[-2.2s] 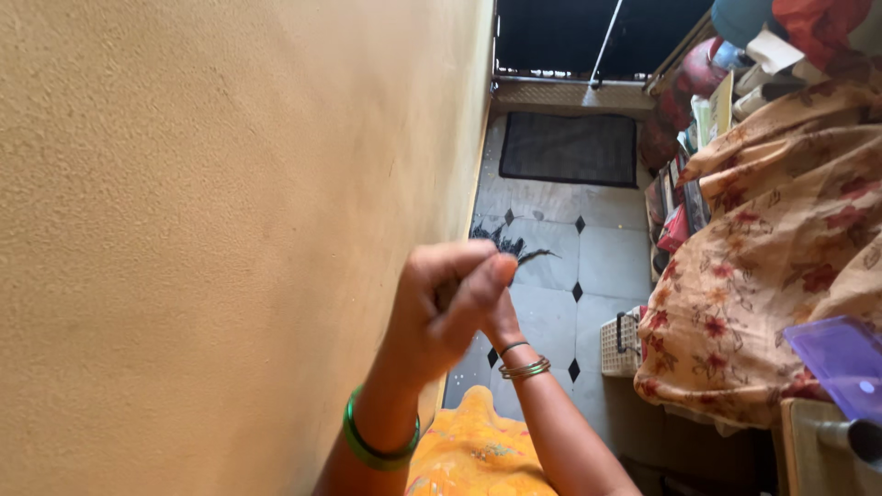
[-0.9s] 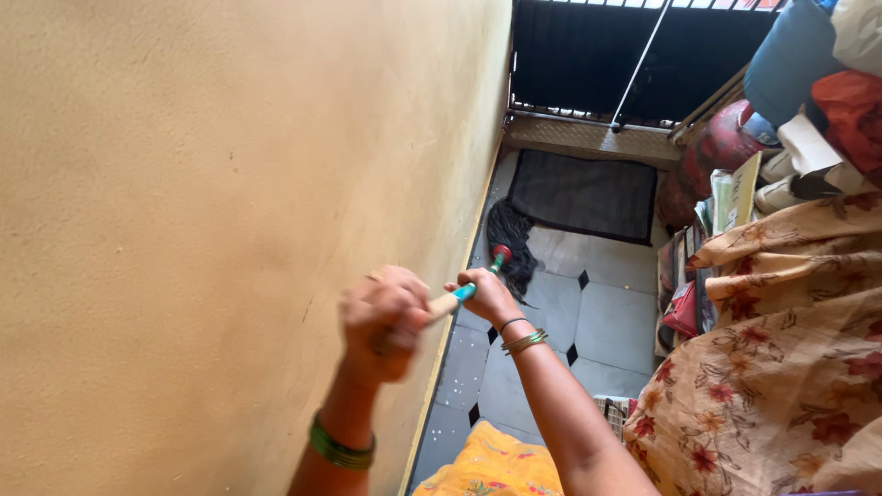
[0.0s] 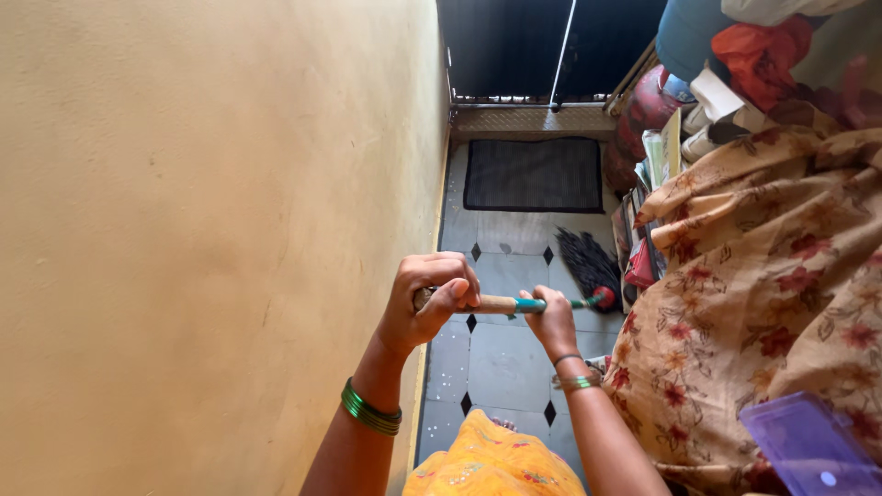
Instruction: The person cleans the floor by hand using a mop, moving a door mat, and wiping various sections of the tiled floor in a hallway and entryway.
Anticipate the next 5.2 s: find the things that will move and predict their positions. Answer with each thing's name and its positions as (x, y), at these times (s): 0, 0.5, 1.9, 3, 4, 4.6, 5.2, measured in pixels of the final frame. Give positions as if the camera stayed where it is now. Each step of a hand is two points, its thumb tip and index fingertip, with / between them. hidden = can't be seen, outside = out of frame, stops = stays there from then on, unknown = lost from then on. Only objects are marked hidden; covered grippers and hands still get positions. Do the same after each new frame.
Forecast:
string mop with green and wooden handle: (531, 306) (480, 370) (495, 347) (475, 248) (505, 336) (457, 300) (517, 299)
left hand: (468, 281)/(461, 302) (403, 437)/(397, 454) (384, 326)/(395, 329) (446, 340)/(428, 345) (390, 275)/(413, 291) (314, 234)/(347, 241) (400, 229)/(426, 238)
right hand: (519, 294)/(535, 307) (472, 334)/(489, 348) (497, 340)/(501, 339) (439, 281)/(445, 272) (501, 327)/(509, 334) (451, 309)/(458, 308) (517, 316)/(525, 316)

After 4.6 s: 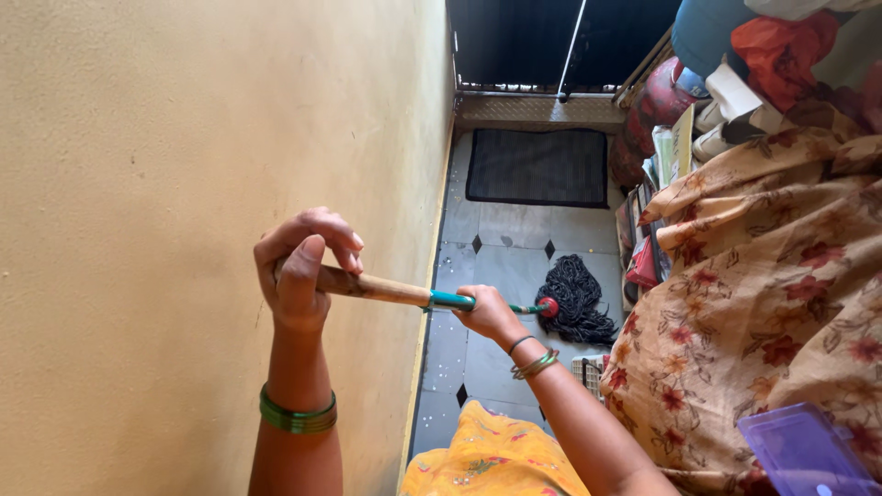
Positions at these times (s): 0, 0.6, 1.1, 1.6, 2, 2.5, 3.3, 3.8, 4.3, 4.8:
string mop with green and wooden handle: (460, 302) (521, 300) (506, 317) (445, 369) outside outside outside outside outside outside
left hand: (313, 240)/(348, 246) (404, 228)/(429, 238) (391, 275)/(400, 293) outside outside outside outside outside outside outside
right hand: (453, 306)/(460, 305) (520, 313)/(528, 314) (500, 303)/(512, 315) (441, 338)/(447, 338) (392, 467)/(389, 466) outside outside outside/(413, 490) outside outside

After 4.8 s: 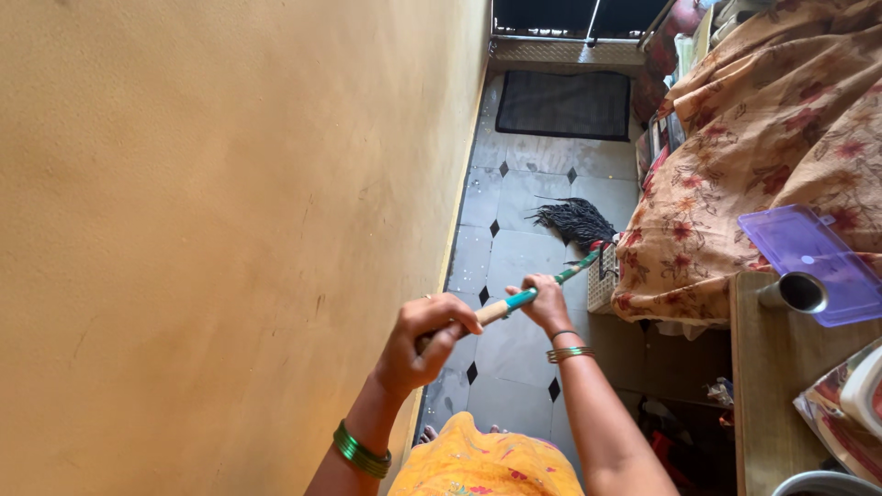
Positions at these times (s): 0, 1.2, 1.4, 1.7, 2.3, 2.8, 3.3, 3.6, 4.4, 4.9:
string mop with green and wooden handle: (526, 296) (463, 364) (491, 329) (497, 286) (536, 326) (562, 345) (477, 323) (508, 319) (542, 365) (443, 316)
left hand: (452, 324)/(468, 327) (321, 371)/(338, 398) (467, 434)/(430, 438) (477, 374)/(462, 388) (421, 230)/(425, 259) (459, 267)/(472, 282) (306, 239)/(335, 267) (366, 238)/(387, 269) (465, 339)/(472, 355) (484, 416)/(451, 415)
right hand: (506, 291)/(526, 295) (460, 339)/(474, 350) (470, 313)/(486, 324) (463, 304)/(478, 307) (537, 332)/(540, 333) (564, 336)/(574, 351) (463, 329)/(473, 330) (498, 328)/(504, 326) (537, 345)/(548, 358) (434, 317)/(440, 304)

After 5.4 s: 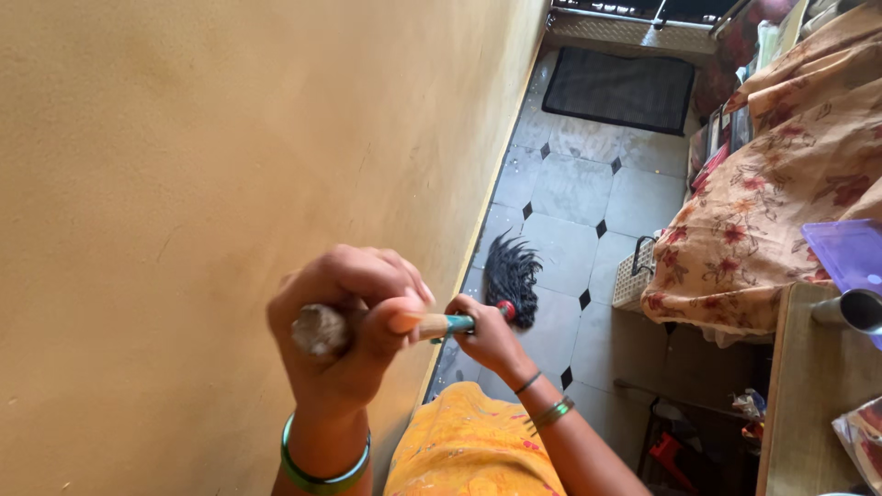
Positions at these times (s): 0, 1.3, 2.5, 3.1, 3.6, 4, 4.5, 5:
string mop with green and wooden handle: (462, 324) (565, 234) (628, 224) (570, 203) (581, 161) (650, 81) (686, 68) (661, 81)
left hand: (417, 302)/(403, 303) (565, 301)/(577, 291) (624, 348)/(616, 341) (552, 203)/(537, 213) (597, 167)/(559, 163) (639, 125)/(625, 125) (672, 63)/(687, 46) outside/(646, 0)
right hand: (455, 320)/(452, 311) (517, 265)/(529, 259) (584, 244)/(596, 248) (521, 235)/(525, 228) (565, 182)/(567, 191) (604, 133)/(612, 134) (614, 141)/(631, 145) (618, 124)/(624, 112)

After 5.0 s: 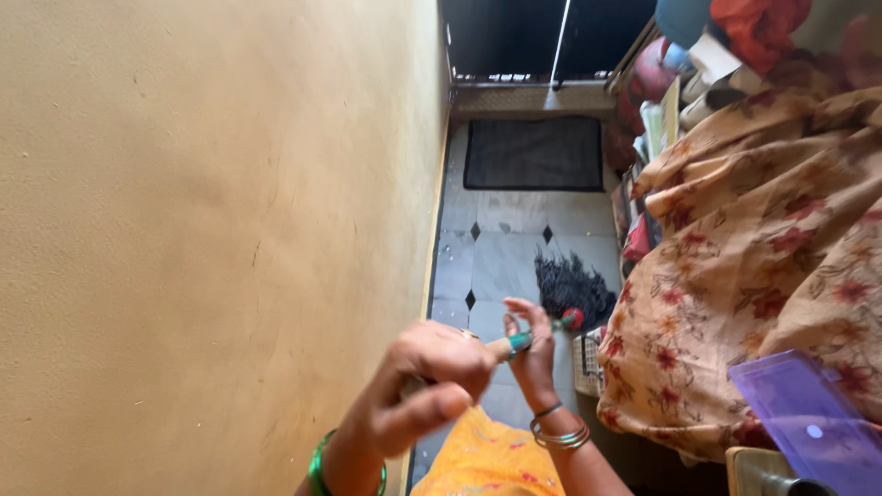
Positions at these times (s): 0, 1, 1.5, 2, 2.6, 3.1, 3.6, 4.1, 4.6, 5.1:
string mop with green and wooden handle: (521, 342) (421, 341) outside (354, 479) (450, 276) (484, 333) (487, 406) outside outside outside
left hand: (466, 396)/(440, 397) outside outside outside (461, 427)/(447, 427) (382, 391)/(389, 386) (378, 477)/(403, 492) outside outside unknown
right hand: (506, 312)/(509, 298) (410, 347)/(423, 340) (368, 474)/(377, 472) (369, 412)/(384, 422) (436, 301)/(454, 297) (477, 321)/(496, 323) (485, 362)/(503, 373) (371, 472)/(394, 476) outside outside

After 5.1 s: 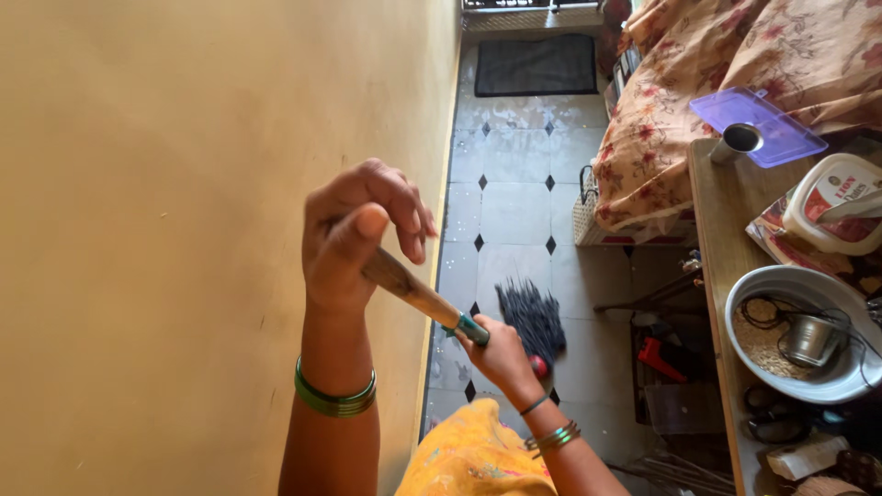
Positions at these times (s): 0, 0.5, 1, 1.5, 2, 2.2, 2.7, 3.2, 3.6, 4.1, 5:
string mop with green and wooden handle: (473, 329) (438, 336) (424, 285) (376, 464) (378, 454) (382, 444) (456, 223) (477, 215) (461, 296) (456, 400) (492, 198)
left hand: (357, 209)/(390, 235) (405, 423)/(386, 432) (446, 394)/(412, 408) outside outside outside (489, 330)/(475, 328) (487, 312)/(491, 309) (440, 395)/(452, 390) outside (514, 283)/(493, 279)
right hand: (459, 332)/(470, 330) (427, 310)/(430, 308) (411, 308)/(426, 303) (398, 408)/(401, 397) (394, 427)/(400, 428) (393, 387)/(402, 393) (452, 252)/(459, 247) (462, 258)/(472, 252) (448, 321)/(451, 317) (452, 372)/(464, 357) (481, 226)/(492, 234)

